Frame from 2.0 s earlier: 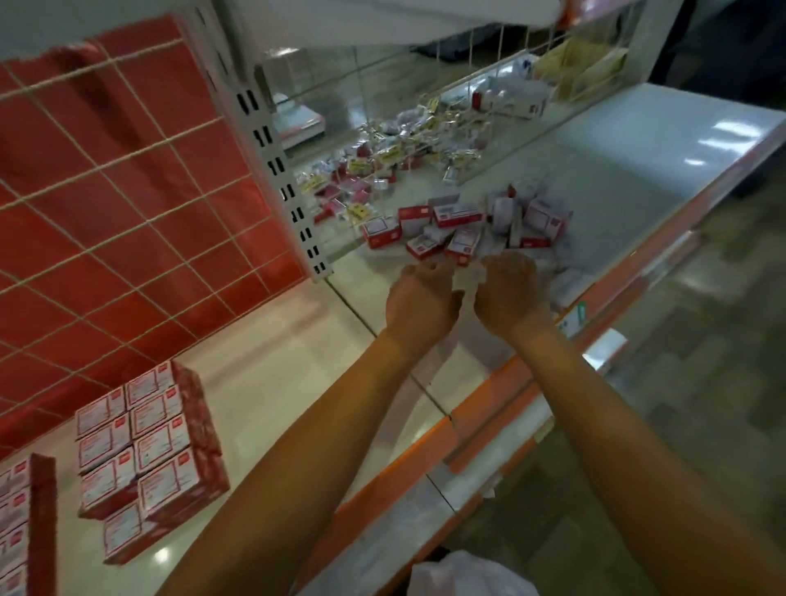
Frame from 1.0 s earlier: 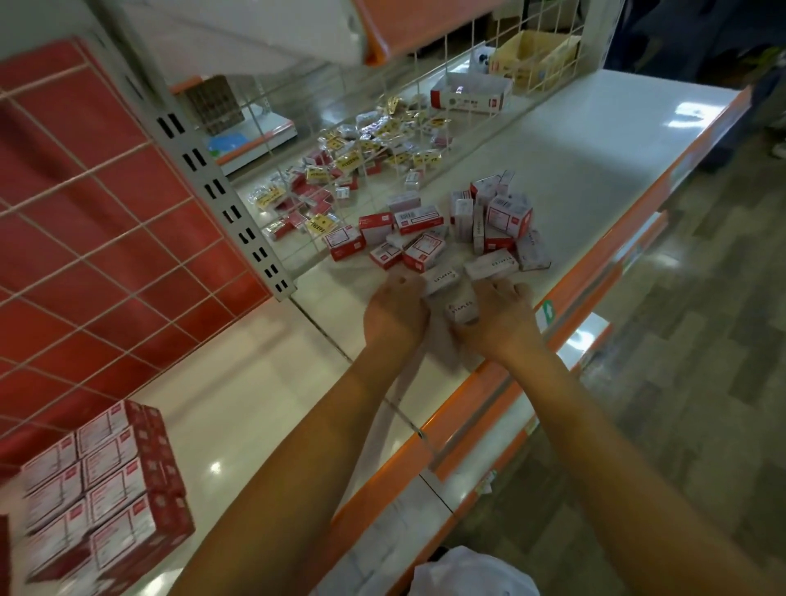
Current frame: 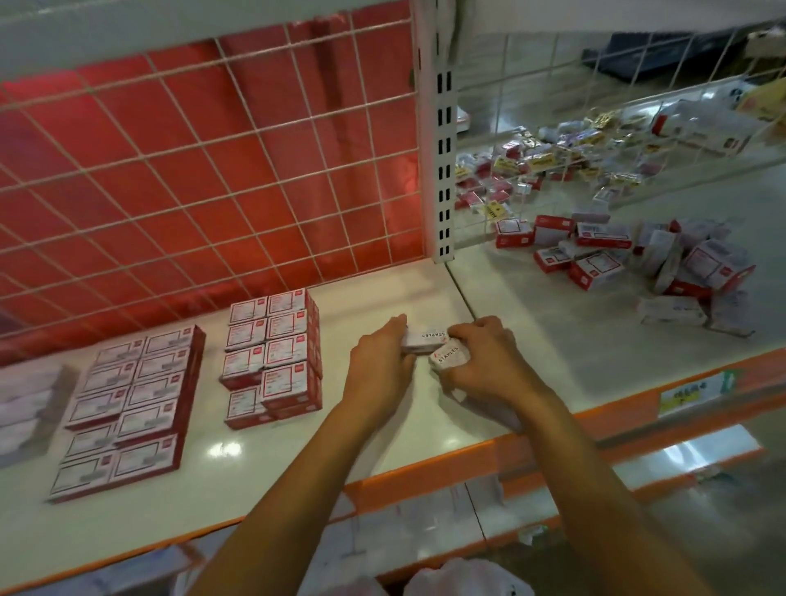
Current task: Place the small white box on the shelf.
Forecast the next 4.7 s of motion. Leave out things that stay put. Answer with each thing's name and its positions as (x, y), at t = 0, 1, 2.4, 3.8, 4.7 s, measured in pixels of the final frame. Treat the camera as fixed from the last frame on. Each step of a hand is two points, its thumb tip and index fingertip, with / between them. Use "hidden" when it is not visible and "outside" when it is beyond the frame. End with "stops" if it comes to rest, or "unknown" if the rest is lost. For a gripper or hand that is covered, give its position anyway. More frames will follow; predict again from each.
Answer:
small white staples box: (425, 338) (125, 365) outside outside outside
small white staples box: (450, 355) (145, 391) outside outside outside
left hand: (410, 345)/(403, 312) (111, 385)/(115, 342) outside outside outside
right hand: (441, 372)/(446, 327) (119, 427)/(139, 349) outside outside outside

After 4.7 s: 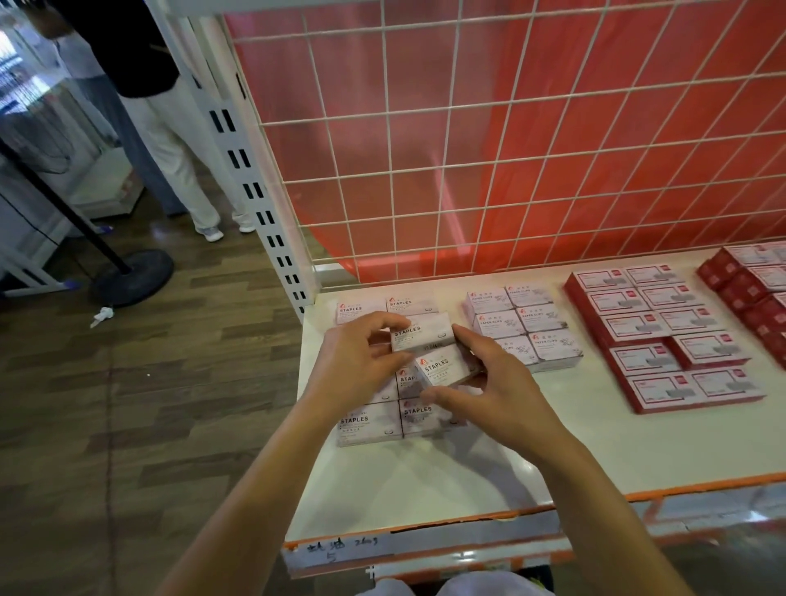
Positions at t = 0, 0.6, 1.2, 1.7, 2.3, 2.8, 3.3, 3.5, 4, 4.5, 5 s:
small white staples box: (421, 332) (412, 294) (411, 299) (410, 301) (410, 298) (410, 298) (410, 298) (410, 298) (410, 298) (410, 298) hidden
small white staples box: (446, 366) (447, 361) (455, 349) (458, 343) (430, 326) (417, 324) (416, 323) (416, 323) (400, 322) (400, 322) hidden
left hand: (410, 356)/(413, 325) (409, 310)/(401, 278) (405, 315)/(405, 279) (401, 316)/(407, 271) (420, 345)/(410, 307) (401, 338)/(393, 303) (398, 336)/(390, 307) (399, 336)/(389, 306) (476, 346)/(471, 319) (784, 411)/(772, 372) outside
right hand: (416, 394)/(439, 337) (419, 385)/(439, 323) (424, 367)/(449, 325) (438, 357)/(457, 316) (444, 342)/(442, 299) (431, 331)/(435, 308) (430, 331)/(437, 311) (433, 331)/(439, 306) (497, 357)/(510, 318) outside outside

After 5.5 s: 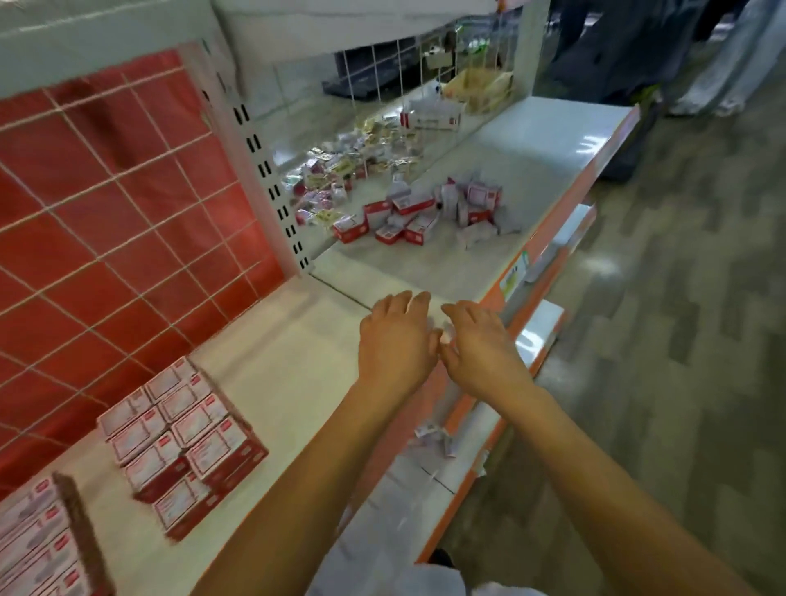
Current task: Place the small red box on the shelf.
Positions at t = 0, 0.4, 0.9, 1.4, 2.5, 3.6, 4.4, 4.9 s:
small red and white box: (420, 227) (420, 227) (423, 224) (429, 229) (336, 349) (135, 570) (125, 570) (82, 574)
small red and white box: (483, 197) (483, 197) (480, 194) (470, 205) (366, 320) (193, 479) (174, 488) (147, 504)
left hand: (435, 325)/(422, 292) (448, 272)/(426, 246) (428, 230)/(406, 218) (439, 232)/(417, 220) (347, 366)/(319, 345) (154, 587)/(109, 565) outside/(97, 558) (101, 593)/(55, 572)
right hand: (441, 342)/(443, 305) (464, 279)/(466, 249) (498, 204)/(484, 182) (463, 217)/(468, 184) (375, 348)/(337, 298) (184, 510)/(145, 461) (174, 509)/(153, 467) (157, 499)/(146, 495)

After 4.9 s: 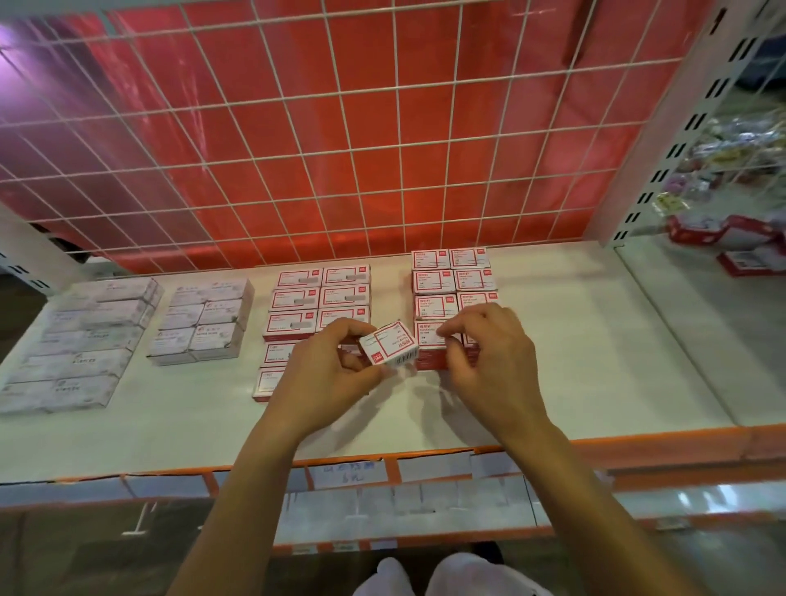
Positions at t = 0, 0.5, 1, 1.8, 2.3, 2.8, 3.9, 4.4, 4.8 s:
small red and white box: (388, 344) (434, 325) (440, 364) (440, 377) stops
left hand: (389, 364)/(381, 330) (424, 377)/(418, 348) (434, 386)/(420, 344) (442, 388)/(427, 355) (440, 351)/(431, 327) (438, 347)/(424, 336) (488, 350)/(461, 301) (676, 319)/(658, 263) (758, 305)/(739, 263)
right hand: (450, 338)/(442, 329) (415, 358)/(436, 299) (442, 385)/(455, 337) (446, 390)/(462, 376) (484, 351)/(494, 316) (486, 348)/(496, 318) (509, 361)/(541, 319) (663, 334)/(689, 291) (777, 315)/outside

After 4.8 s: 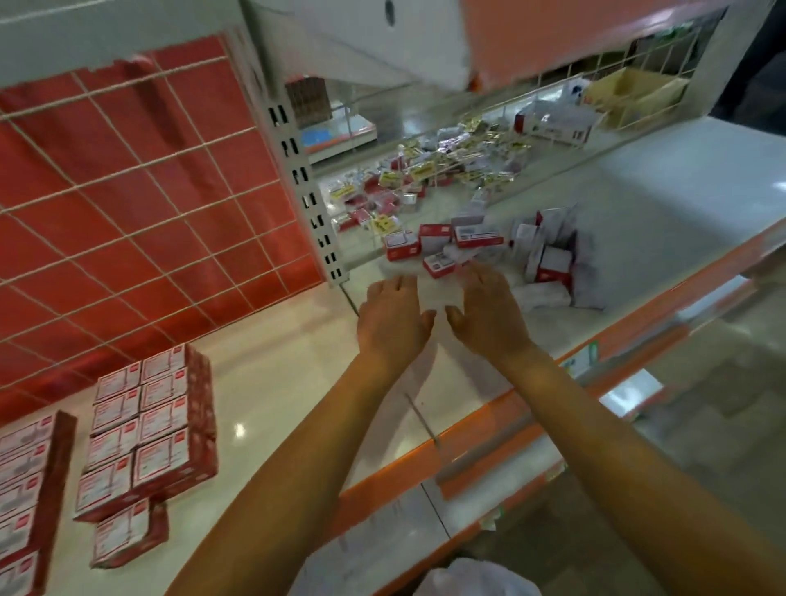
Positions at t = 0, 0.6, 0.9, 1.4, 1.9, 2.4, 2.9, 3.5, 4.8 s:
flat red and white staples box: (441, 263) (449, 263) (444, 272) (390, 319) (243, 385) outside outside outside outside
flat red and white staples box: (478, 236) (467, 237) (467, 247) (435, 283) (311, 348) (23, 563) outside outside outside
left hand: (433, 309)/(412, 275) (451, 271)/(442, 252) (438, 283)/(427, 267) (384, 332)/(374, 311) (235, 410)/(216, 370) outside outside outside outside
right hand: (452, 312)/(455, 265) (472, 250)/(477, 214) (478, 257)/(472, 232) (433, 296)/(436, 271) (306, 371)/(298, 333) (2, 567)/outside outside outside outside

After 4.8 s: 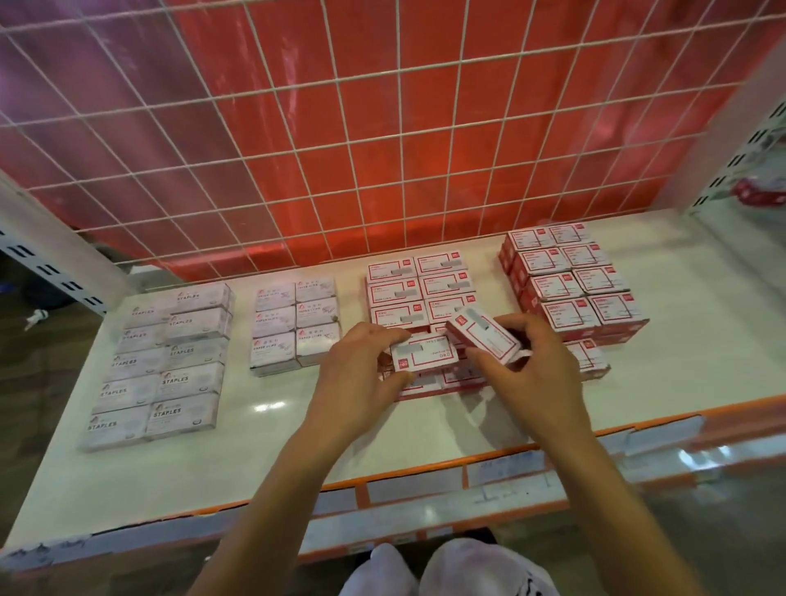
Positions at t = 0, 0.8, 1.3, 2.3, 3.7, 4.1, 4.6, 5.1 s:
flat red and white staples box: (424, 353) (416, 366) (403, 363) (406, 328) (398, 345) stops
flat red and white staples box: (484, 335) (449, 382) (485, 359) (469, 364) (460, 363) stops
left hand: (412, 366)/(409, 319) (422, 380)/(430, 335) (395, 375)/(396, 328) (405, 346)/(389, 304) (389, 364)/(378, 319) (397, 357)/(379, 313) (400, 352)/(379, 312) (409, 354)/(380, 316)
right hand: (467, 346)/(493, 315) (457, 381)/(414, 335) (476, 377)/(478, 328) (458, 359)/(463, 321) (446, 342)/(448, 287) (444, 357)/(449, 299) (424, 370)/(447, 301) (425, 371)/(449, 300)

